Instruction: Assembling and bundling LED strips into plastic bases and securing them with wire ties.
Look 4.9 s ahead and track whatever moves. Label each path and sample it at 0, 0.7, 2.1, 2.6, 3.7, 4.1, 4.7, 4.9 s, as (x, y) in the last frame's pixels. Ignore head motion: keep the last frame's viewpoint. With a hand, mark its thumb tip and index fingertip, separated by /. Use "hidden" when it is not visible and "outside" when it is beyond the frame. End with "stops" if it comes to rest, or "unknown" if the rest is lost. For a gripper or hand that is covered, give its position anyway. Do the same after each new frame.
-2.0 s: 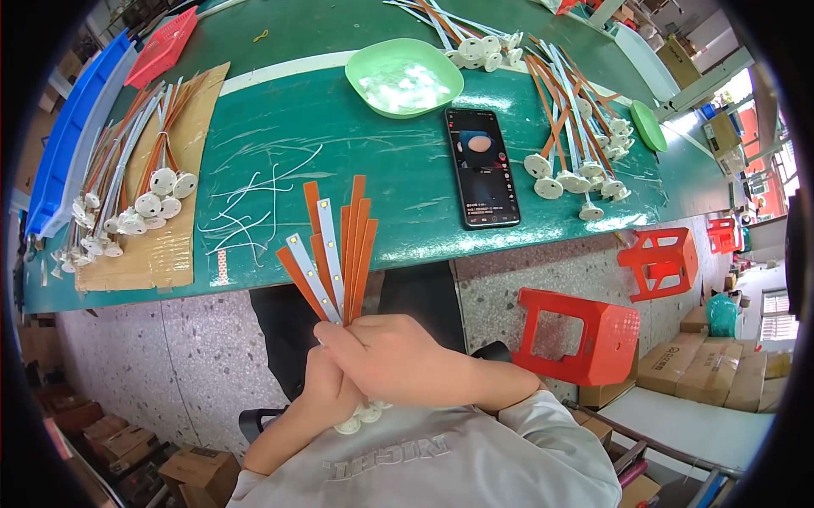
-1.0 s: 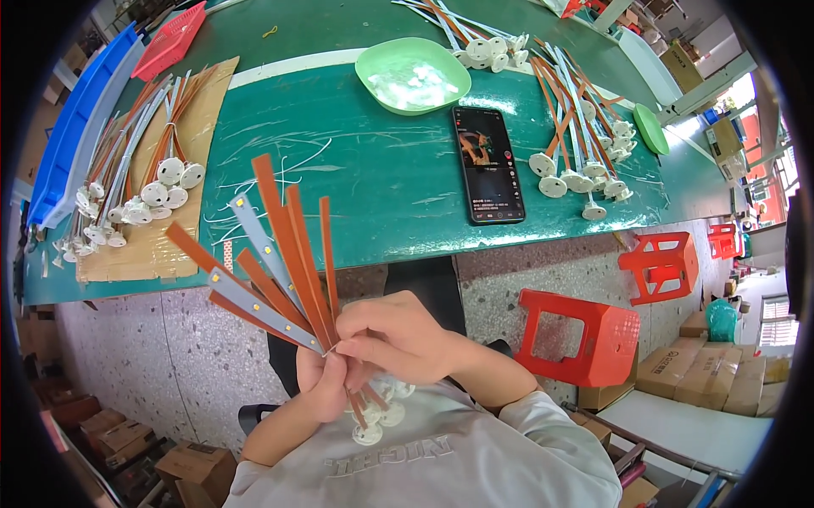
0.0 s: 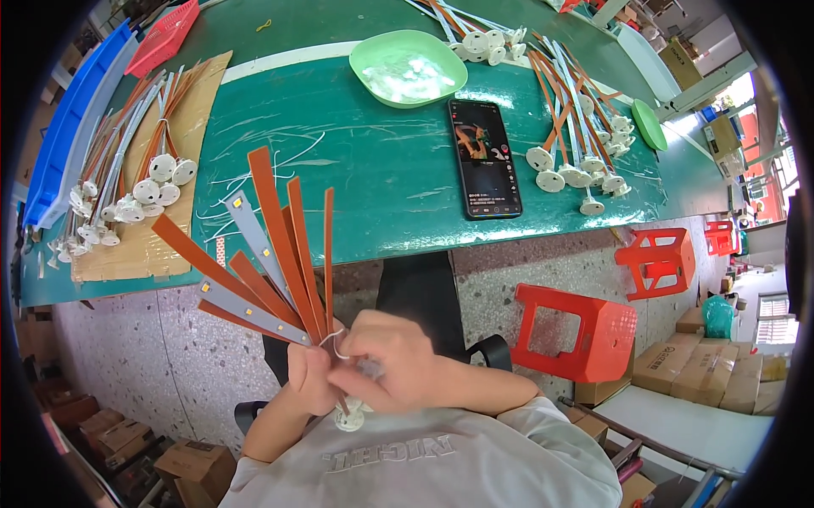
bundle of orange and white LED strips with plastic bases: (309, 317) (318, 331) (335, 317) (355, 318) (347, 315) (359, 315) (334, 313) (340, 315)
white wire tie: (333, 340) (342, 363) (340, 346) (335, 343) (342, 338) (335, 341) stops
left hand: (315, 350)/(349, 344) (304, 364)/(347, 378) (332, 347)/(358, 351) (350, 340)/(340, 318) (346, 337)/(354, 334) (350, 339)/(350, 333) (336, 341)/(336, 338) (340, 342)/(343, 341)
right hand: (338, 354)/(351, 351) (370, 364)/(371, 356) (362, 342)/(356, 332) (351, 332)/(347, 336) (364, 340)/(354, 324) (354, 336)/(351, 331) (364, 348)/(346, 333) (369, 348)/(354, 329)

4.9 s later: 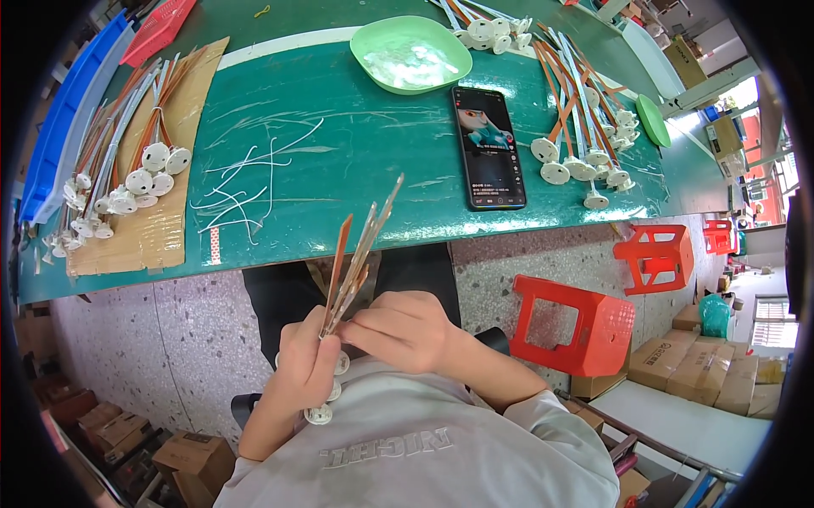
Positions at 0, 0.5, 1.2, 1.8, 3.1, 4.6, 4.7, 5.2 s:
bundle of orange and white LED strips with plastic bases: (337, 307) (345, 305) (328, 299) (317, 314) (44, 324) (136, 97) stops
white wire tie: (326, 334) (324, 334) (319, 328) (313, 345) hidden hidden hidden hidden
left hand: (337, 335)/(340, 334) (337, 331)/(336, 325) (328, 326)/(322, 319) (319, 344)/(318, 297) unknown
right hand: (367, 341)/(351, 322) (347, 332)/(343, 317) (340, 320)/(331, 310) (328, 343)/(335, 338) (384, 203)/(397, 198) (454, 31)/(475, 31) (463, 9)/(479, 2) (478, 25)/(493, 2)

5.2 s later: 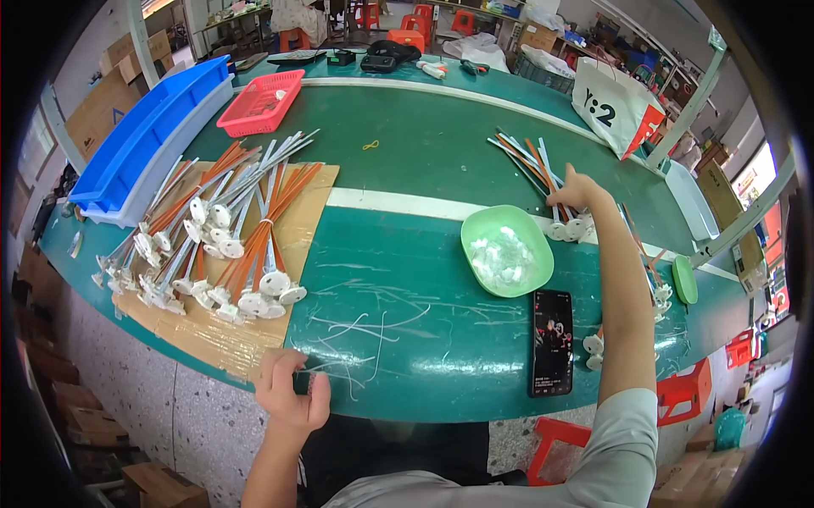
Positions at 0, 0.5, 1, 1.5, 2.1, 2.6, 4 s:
bundle of orange and white LED strips with plastic bases: (544, 184) (567, 182) (572, 182) (560, 182) (426, 316) (463, 307) (528, 465)
left hand: (317, 373)/(303, 359) (319, 366)/(302, 359) (329, 358)/(316, 356) (329, 356)/(315, 357) (431, 389)/(372, 318) (544, 280)/(527, 228) unknown
right hand: (554, 202)/(568, 174) (576, 193)/(577, 187) (576, 198)/(578, 188) (571, 198)/(572, 187) (451, 322)/(485, 300) (430, 314)/(468, 281) (411, 444)/(463, 384)

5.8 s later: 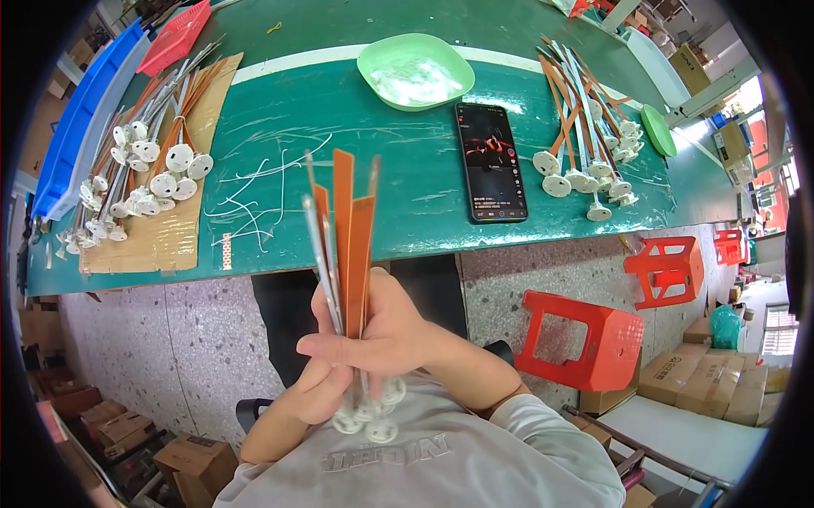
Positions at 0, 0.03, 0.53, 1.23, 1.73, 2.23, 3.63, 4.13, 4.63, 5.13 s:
bundle of orange and white LED strips with plastic bases: (352, 311) (351, 312) (319, 320) (238, 334) (273, 333) (345, 307) (388, 312) (373, 317) (367, 315) (317, 318)
white wire tie: (282, 182) (282, 182) (282, 182) (282, 182) (284, 141) hidden hidden hidden hidden hidden
left hand: (351, 366)/(378, 329) (348, 365)/(375, 327) (317, 346)/(338, 313) (233, 351)/(271, 362) (265, 351)/(299, 344) (323, 335)/(365, 279) (390, 361)/(398, 330) (374, 371)/(381, 326) (371, 368)/(373, 329) (329, 337)/(346, 327)
right hand: (301, 353)/(332, 331) (300, 354)/(332, 332) (278, 369)/(291, 332) (288, 204)/(305, 186) (307, 164)/(313, 160) (362, 324)/(356, 311) (393, 360)/(377, 344) (370, 369)/(360, 360) (362, 370)/(344, 360) (345, 347)/(324, 340)

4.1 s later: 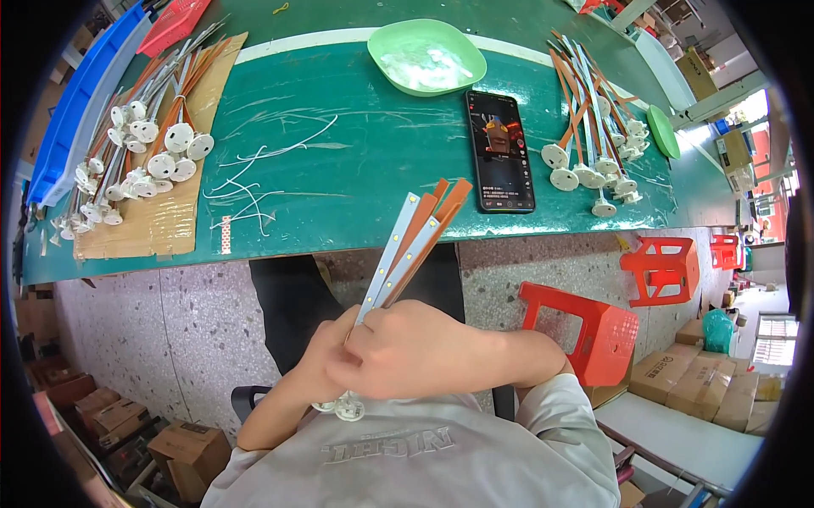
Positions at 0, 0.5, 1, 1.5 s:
bundle of orange and white LED strips with plastic bases: (376, 305) (369, 303) (319, 305) (309, 302)
left hand: (375, 360)/(384, 314) (372, 356)/(375, 317) (331, 325)/(349, 315) (313, 325)/(337, 324)
right hand: (372, 358)/(364, 350) (364, 359)/(347, 348) (348, 336)/(328, 328) (343, 360)/(328, 337)

